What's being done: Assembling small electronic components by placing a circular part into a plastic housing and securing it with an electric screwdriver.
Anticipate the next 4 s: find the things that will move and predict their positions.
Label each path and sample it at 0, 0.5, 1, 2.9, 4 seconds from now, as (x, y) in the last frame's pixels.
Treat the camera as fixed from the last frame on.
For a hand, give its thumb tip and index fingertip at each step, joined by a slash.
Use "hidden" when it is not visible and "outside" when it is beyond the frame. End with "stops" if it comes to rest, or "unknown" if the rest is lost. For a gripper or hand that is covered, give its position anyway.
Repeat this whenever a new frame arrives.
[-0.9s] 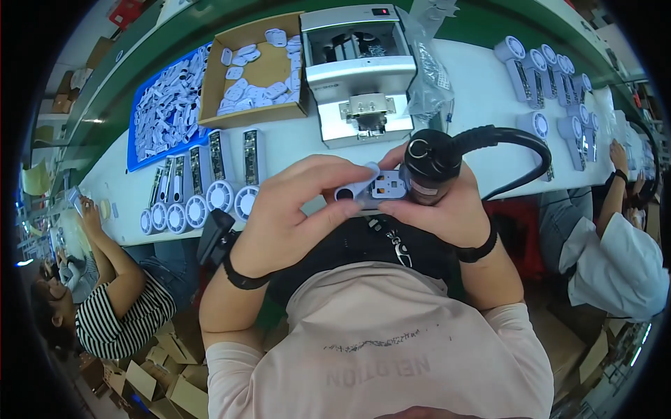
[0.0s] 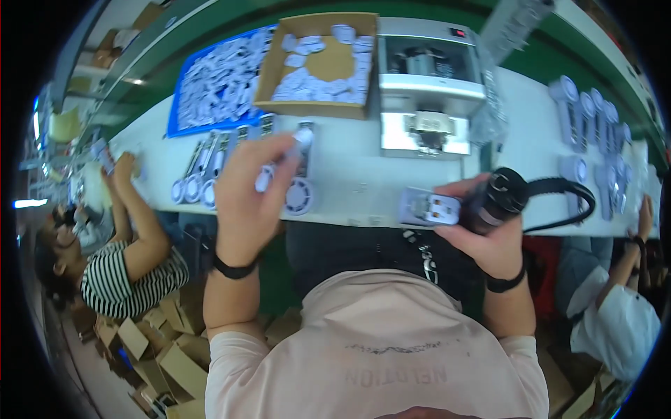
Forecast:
black electric screwdriver: (493, 201) (494, 203) (485, 201) (507, 218) (488, 89)
lavender handheld fan housing: (428, 207) (425, 207) (422, 206) (398, 211) (404, 216)
left hand: (290, 159)/(288, 138) (201, 88)/(193, 81) (288, 85)/(294, 73) (415, 220)/(414, 188) (416, 232)/(413, 194)
right hand: (440, 234)/(462, 181) (442, 233)/(463, 183) (433, 232)/(451, 185) (559, 271)/(582, 105) (432, 97)/(455, 61)

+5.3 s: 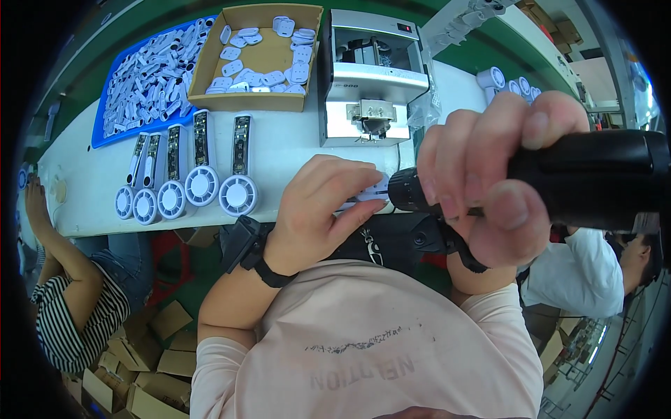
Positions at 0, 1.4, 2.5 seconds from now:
black electric screwdriver: (535, 180) (456, 147) (456, 147)
lavender handheld fan housing: (365, 195) (315, 190) (315, 190)
left hand: (377, 205)/(375, 175) (181, 110)/(174, 103) (332, 252)/(355, 244)
right hand: (507, 193)/(532, 101) (471, 140)/(487, 125) (357, 240)/(345, 229)

